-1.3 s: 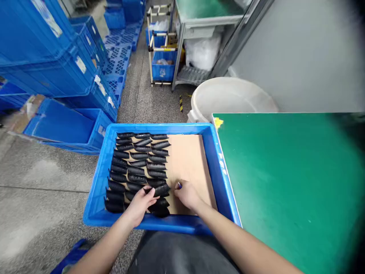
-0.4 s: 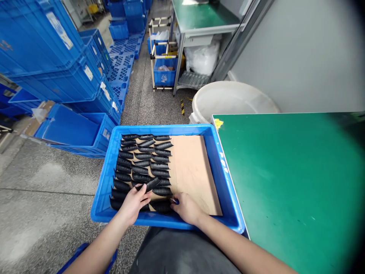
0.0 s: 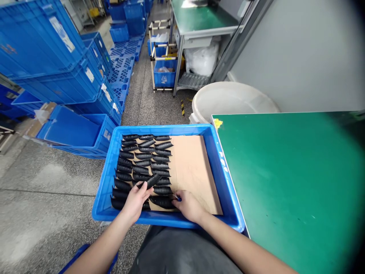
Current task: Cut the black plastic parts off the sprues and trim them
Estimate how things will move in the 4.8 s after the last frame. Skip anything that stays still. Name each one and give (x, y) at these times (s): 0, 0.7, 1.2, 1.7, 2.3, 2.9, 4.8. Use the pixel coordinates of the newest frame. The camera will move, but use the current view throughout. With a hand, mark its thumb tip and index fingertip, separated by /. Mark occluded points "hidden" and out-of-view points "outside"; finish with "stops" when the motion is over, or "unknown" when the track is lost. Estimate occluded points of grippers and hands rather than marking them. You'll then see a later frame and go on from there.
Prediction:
blue utility knife: (178, 198) (194, 199) (186, 199) (217, 202) (229, 205) (266, 223) hidden
short curved black plastic part: (151, 182) (159, 187) (169, 193) (167, 198) (176, 200) (171, 205) (176, 165)
long curved black plastic part: (163, 202) (182, 209) (177, 208) (185, 207) (192, 210) (210, 213) hidden
left hand: (146, 182)/(147, 183) (153, 186)/(153, 189) (165, 189)/(164, 190) (164, 192)/(161, 194) (173, 196)/(171, 199) (167, 200)/(166, 199) (175, 160)/(171, 160)
right hand: (175, 202)/(175, 203) (188, 209)/(195, 211) (185, 206)/(189, 205) (192, 201)/(194, 197) (197, 203)/(200, 199) (231, 210)/(222, 210) unknown

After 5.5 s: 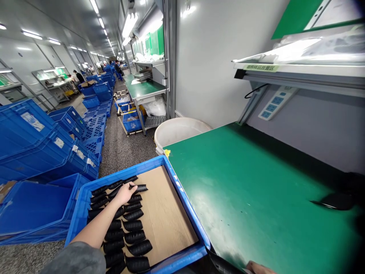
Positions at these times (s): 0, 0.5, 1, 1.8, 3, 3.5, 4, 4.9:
short curved black plastic part: (139, 188) (132, 183) hidden hidden hidden hidden hidden hidden
black plastic sprue with parts: (336, 201) (336, 201) (336, 201) (336, 201) (336, 201) (344, 204) outside outside
left hand: (137, 185)/(136, 187) (129, 181)/(126, 180) (145, 191)/(144, 182) (149, 246)/(149, 249) outside outside outside unknown

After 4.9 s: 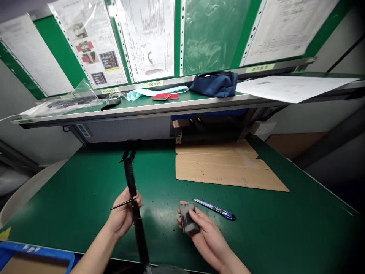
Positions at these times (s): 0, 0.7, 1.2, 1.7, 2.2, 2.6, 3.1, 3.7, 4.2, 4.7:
red sanding pad: (189, 218) (162, 219) (170, 206) (174, 196) (168, 202) (164, 218) (166, 212) (167, 206) stops
black plastic sprue with parts: (133, 202) (143, 220) (148, 216) (150, 215) (149, 218) (138, 206) (156, 224) (154, 212) (146, 186) (140, 193)
left hand: (133, 189)/(139, 188) (156, 210)/(155, 222) (158, 204)/(162, 214) (159, 201)/(165, 208) (159, 204)/(158, 211) (148, 187)/(156, 189) (163, 208)/(162, 182) (159, 199)/(149, 201) (139, 182)/(137, 192) (132, 190)/(132, 200)
right hand: (191, 207)/(182, 201) (169, 223)/(153, 215) (177, 208)/(162, 200) (173, 196)/(168, 195) (173, 203)/(163, 194) (171, 212)/(158, 210) (162, 215)/(161, 203) (173, 200)/(171, 200) (163, 190)/(163, 180) (152, 204)/(150, 195)

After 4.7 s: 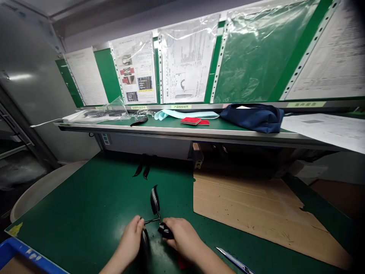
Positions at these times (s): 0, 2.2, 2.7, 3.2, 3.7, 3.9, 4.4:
blue utility knife: (236, 262) hidden (233, 262) (234, 261) (231, 258) (232, 257) (206, 272)
long curved black plastic parts: hidden (163, 237) outside outside outside outside outside
left hand: (146, 218)/(144, 230) (165, 232)/(171, 234) (178, 257)/(182, 247) (189, 269)/outside outside outside (190, 271)/outside
right hand: (166, 242)/(164, 229) (161, 231)/(156, 226) (230, 259)/(229, 254) (212, 267)/(197, 257) outside outside outside

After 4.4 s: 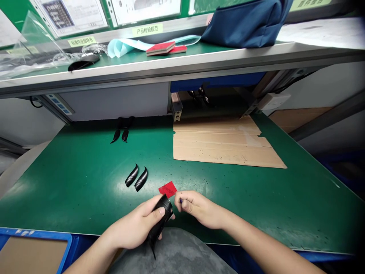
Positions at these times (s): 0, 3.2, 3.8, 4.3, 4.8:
blue utility knife: (181, 201) hidden hidden (271, 248) (185, 203)
long curved black plastic parts: (159, 220) outside outside hidden hidden
right hand: (181, 206)/(179, 213) outside outside (260, 246)/(254, 234) (180, 203)/(178, 201)

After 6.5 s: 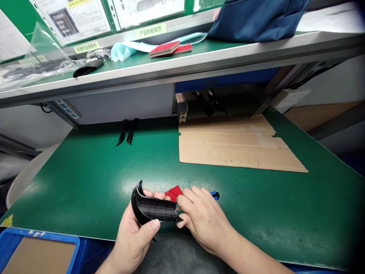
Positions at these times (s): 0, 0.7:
blue utility knife: (211, 196) (183, 213)
short curved black plastic part: (143, 218) (151, 219)
short curved black plastic part: (157, 209) (151, 196)
left hand: (155, 218)/(150, 194) (150, 204)/(144, 185)
right hand: (176, 221)/(182, 212) (174, 228)/(176, 218)

